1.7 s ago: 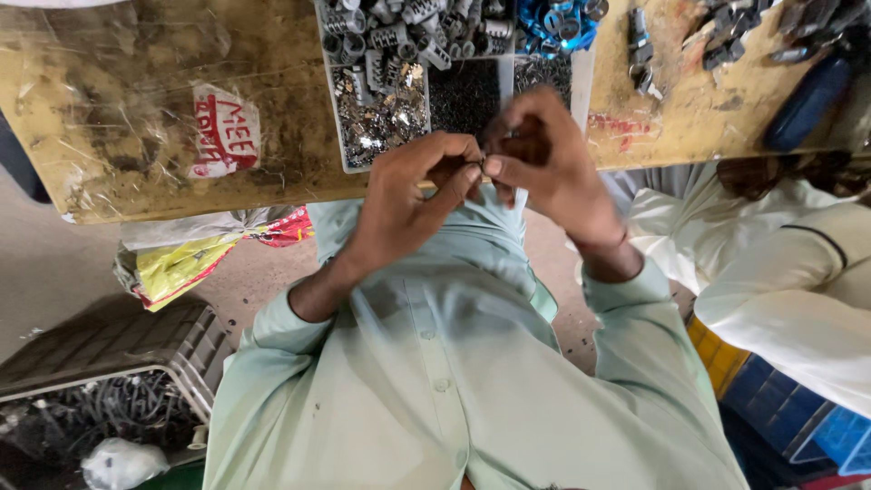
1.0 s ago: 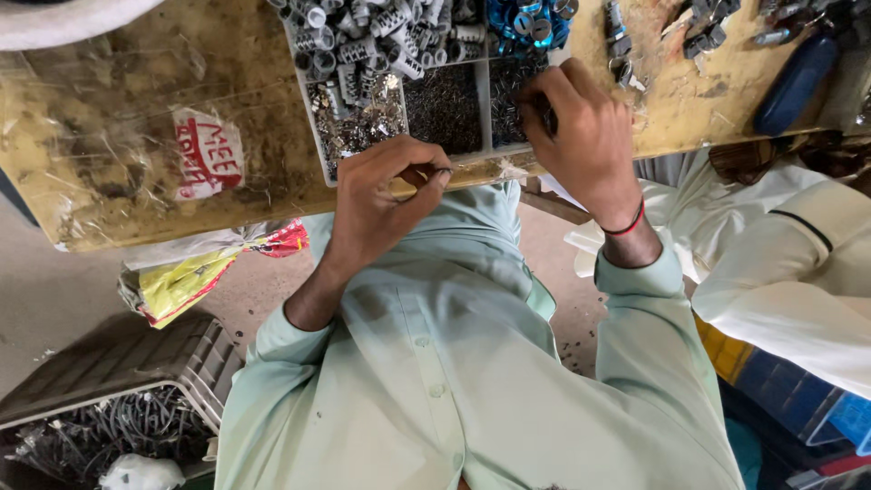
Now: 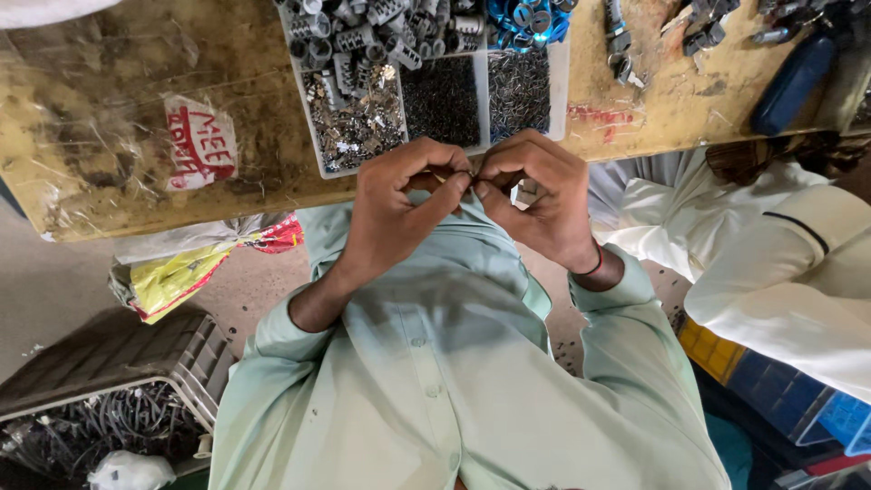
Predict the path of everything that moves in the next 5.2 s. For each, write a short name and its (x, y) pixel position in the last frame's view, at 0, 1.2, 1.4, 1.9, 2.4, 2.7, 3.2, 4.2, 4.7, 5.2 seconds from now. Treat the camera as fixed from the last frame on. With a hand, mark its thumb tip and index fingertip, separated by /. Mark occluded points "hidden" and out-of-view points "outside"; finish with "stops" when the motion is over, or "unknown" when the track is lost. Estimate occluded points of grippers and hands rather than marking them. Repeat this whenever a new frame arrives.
grey slotted lock cylinder: hidden hidden hidden (458, 162) (453, 171) (459, 173) (445, 180) (444, 162) stops
tiny metal shutter plate: (471, 176) (452, 174) (457, 177) (446, 169) hidden hidden hidden hidden hidden hidden
left hand: (461, 179)/(465, 167) (446, 177)/(447, 171) (450, 181)/(450, 174) (441, 172)/(436, 168) (442, 179)/(429, 182) (439, 177)/(433, 179) (439, 186)/(424, 188) (434, 171)/(432, 158) stops

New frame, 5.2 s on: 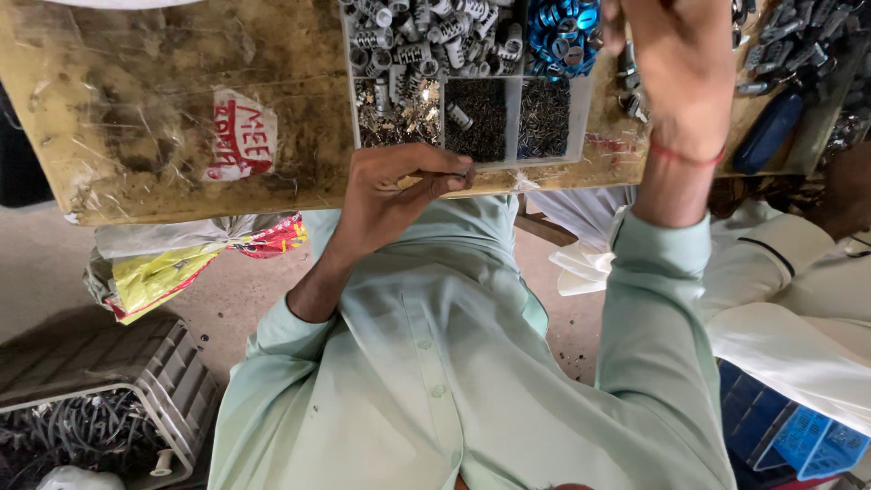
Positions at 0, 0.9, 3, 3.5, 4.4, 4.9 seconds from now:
grey slotted lock cylinder: (468, 173) (487, 180) (445, 151) (432, 141) (396, 128) (412, 142)
blue metal lock cap: hidden (502, 175) (458, 149) (443, 141) (406, 123) (424, 138)
left hand: (458, 177)/(461, 167) (473, 203)/(473, 196) (450, 160)/(459, 134) (441, 151)/(444, 130) (405, 128)/(413, 110) (417, 144)/(425, 125)
right hand: outside (516, 172)/(524, 166) unknown

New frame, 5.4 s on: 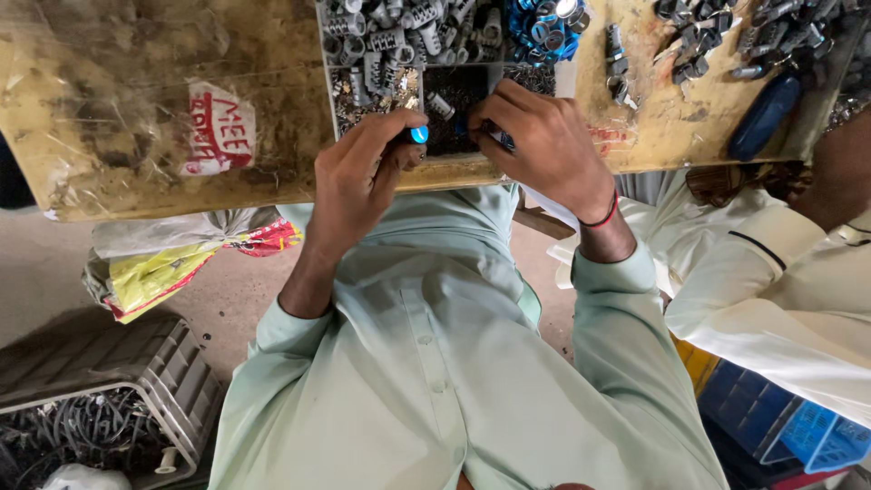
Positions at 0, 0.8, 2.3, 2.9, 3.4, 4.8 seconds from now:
grey slotted lock cylinder: (408, 137) (410, 141) (462, 184) hidden hidden hidden
blue metal lock cap: (419, 133) (421, 140) (472, 183) hidden hidden hidden
lock cylinder with black keys: (616, 67) (623, 52) (491, 170) hidden hidden hidden
left hand: (409, 145)/(418, 117) (413, 149)/(422, 122) (462, 195)/(461, 168) (439, 198)/(430, 195) (365, 139)/(361, 134) (445, 147)/(448, 135)
right hand: (477, 137)/(478, 123) (609, 29)/(623, 2) (486, 195)/(528, 187) (520, 190)/(517, 141) (473, 136)/(472, 116) (488, 131)/(474, 136)

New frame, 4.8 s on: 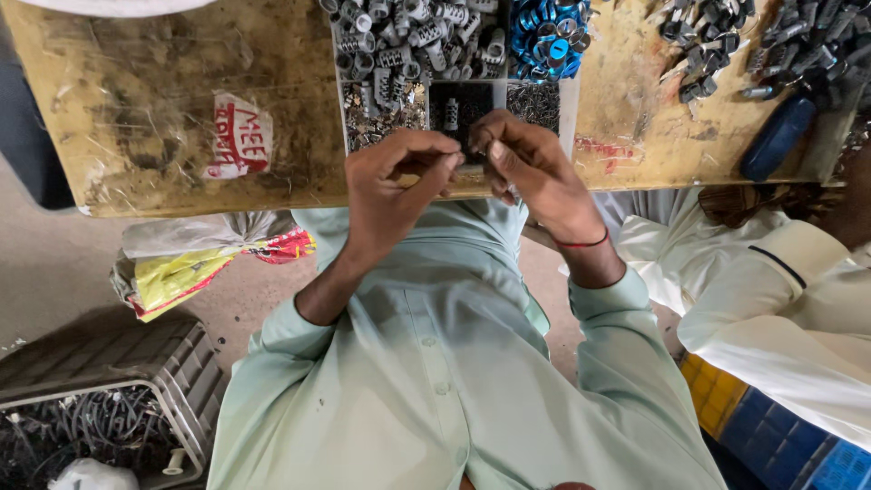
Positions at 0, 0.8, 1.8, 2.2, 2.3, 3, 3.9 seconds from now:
grey slotted lock cylinder: (450, 113) (450, 113) (450, 113) (450, 113) (450, 113) (449, 118) (474, 178)
tiny metal shutter plate: (460, 154) (470, 177) (480, 179) (478, 195) (477, 199) (458, 194) (460, 184)
left hand: (451, 159)/(454, 147) (463, 183)/(459, 172) (467, 185)/(471, 175) (466, 194)/(468, 185) (466, 203)/(469, 192) (449, 192)/(450, 190) (453, 184)/(453, 181)
right hand: (492, 144)/(480, 150) (484, 170)/(483, 149) (487, 189)/(495, 182) (477, 193)/(499, 184) (475, 204)/(491, 191) (457, 125)/(472, 106) (478, 178)/(474, 160)

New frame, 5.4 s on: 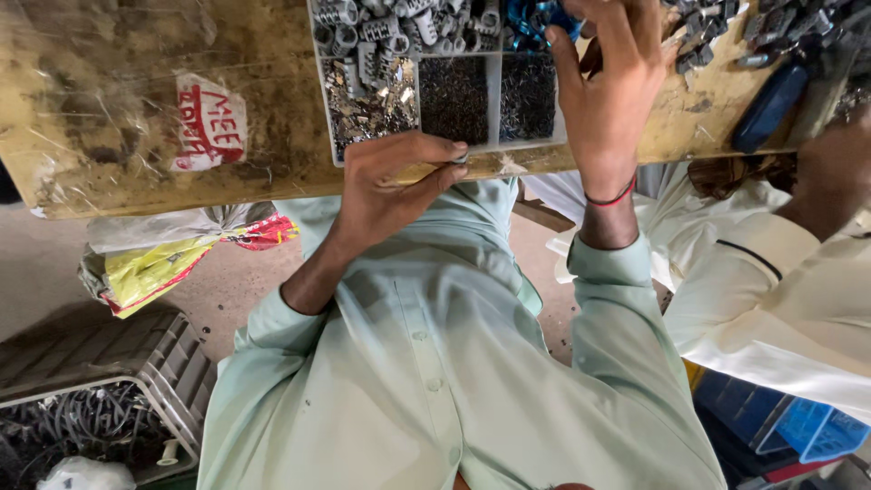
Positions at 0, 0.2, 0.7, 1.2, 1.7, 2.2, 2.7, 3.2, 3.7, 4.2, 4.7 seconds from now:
grey slotted lock cylinder: (460, 157) (459, 158) (457, 163) (461, 171) (481, 170) (479, 168) (482, 161) (461, 155) (439, 149) (446, 152) (463, 161)
blue metal lock cap: hidden hidden (524, 76) (550, 107) (499, 167) (500, 165) (489, 162) (474, 177) (445, 150) (449, 155) (468, 164)
left hand: (459, 167)/(455, 155) (456, 166)/(455, 153) (454, 167)/(452, 161) (451, 175)/(464, 163) (456, 188)/(478, 175) (463, 189)/(476, 175) (466, 193)/(475, 175) (471, 184)/(478, 154) (442, 157)/(448, 132) (446, 166)/(453, 138) (458, 171)/(471, 144)
right hand: (560, 34)/(579, 13) (568, 40)/(584, 17) (533, 89)/(539, 75) (560, 95)/(552, 101) (509, 176)/(499, 151) (513, 163)/(500, 152) (503, 160)/(506, 151) (477, 168)/(473, 134) (601, 19)/(611, 3) (611, 41)/(632, 24) (714, 82)/(709, 73)

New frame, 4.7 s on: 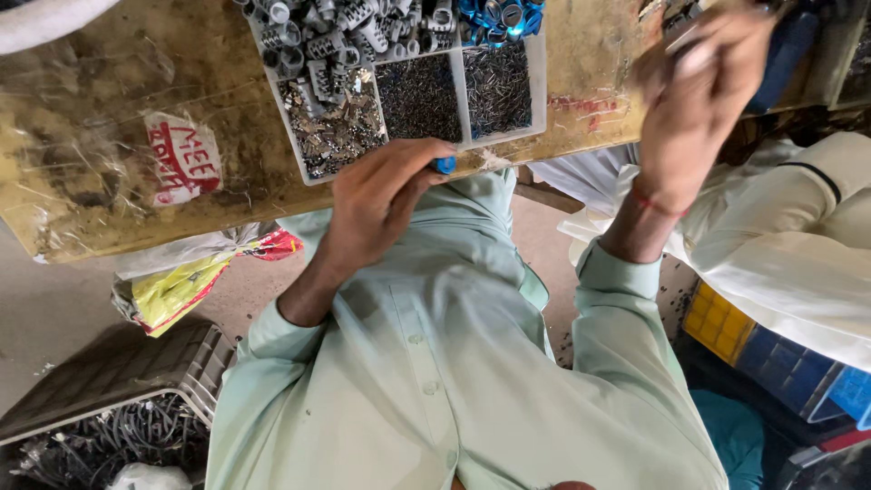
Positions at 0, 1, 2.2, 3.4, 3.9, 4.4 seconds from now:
grey slotted lock cylinder: (433, 166) (564, 21) stops
pair of black-headed keys: (687, 44) (569, 52) (575, 60) stops
tiny metal shutter plate: hidden hidden (406, 138) (431, 159) (426, 158) (441, 148)
left hand: (437, 172)/(444, 144) (385, 141)/(374, 126) (400, 144)/(401, 132) (421, 162)/(421, 149) (423, 159)/(425, 150) (432, 151)/(439, 145)
right hand: (698, 47)/(693, 38) (593, 51)/(610, 7) (438, 112)/(436, 102) (437, 154)/(431, 115) (510, 98)/(519, 84) (455, 156)/(461, 146)

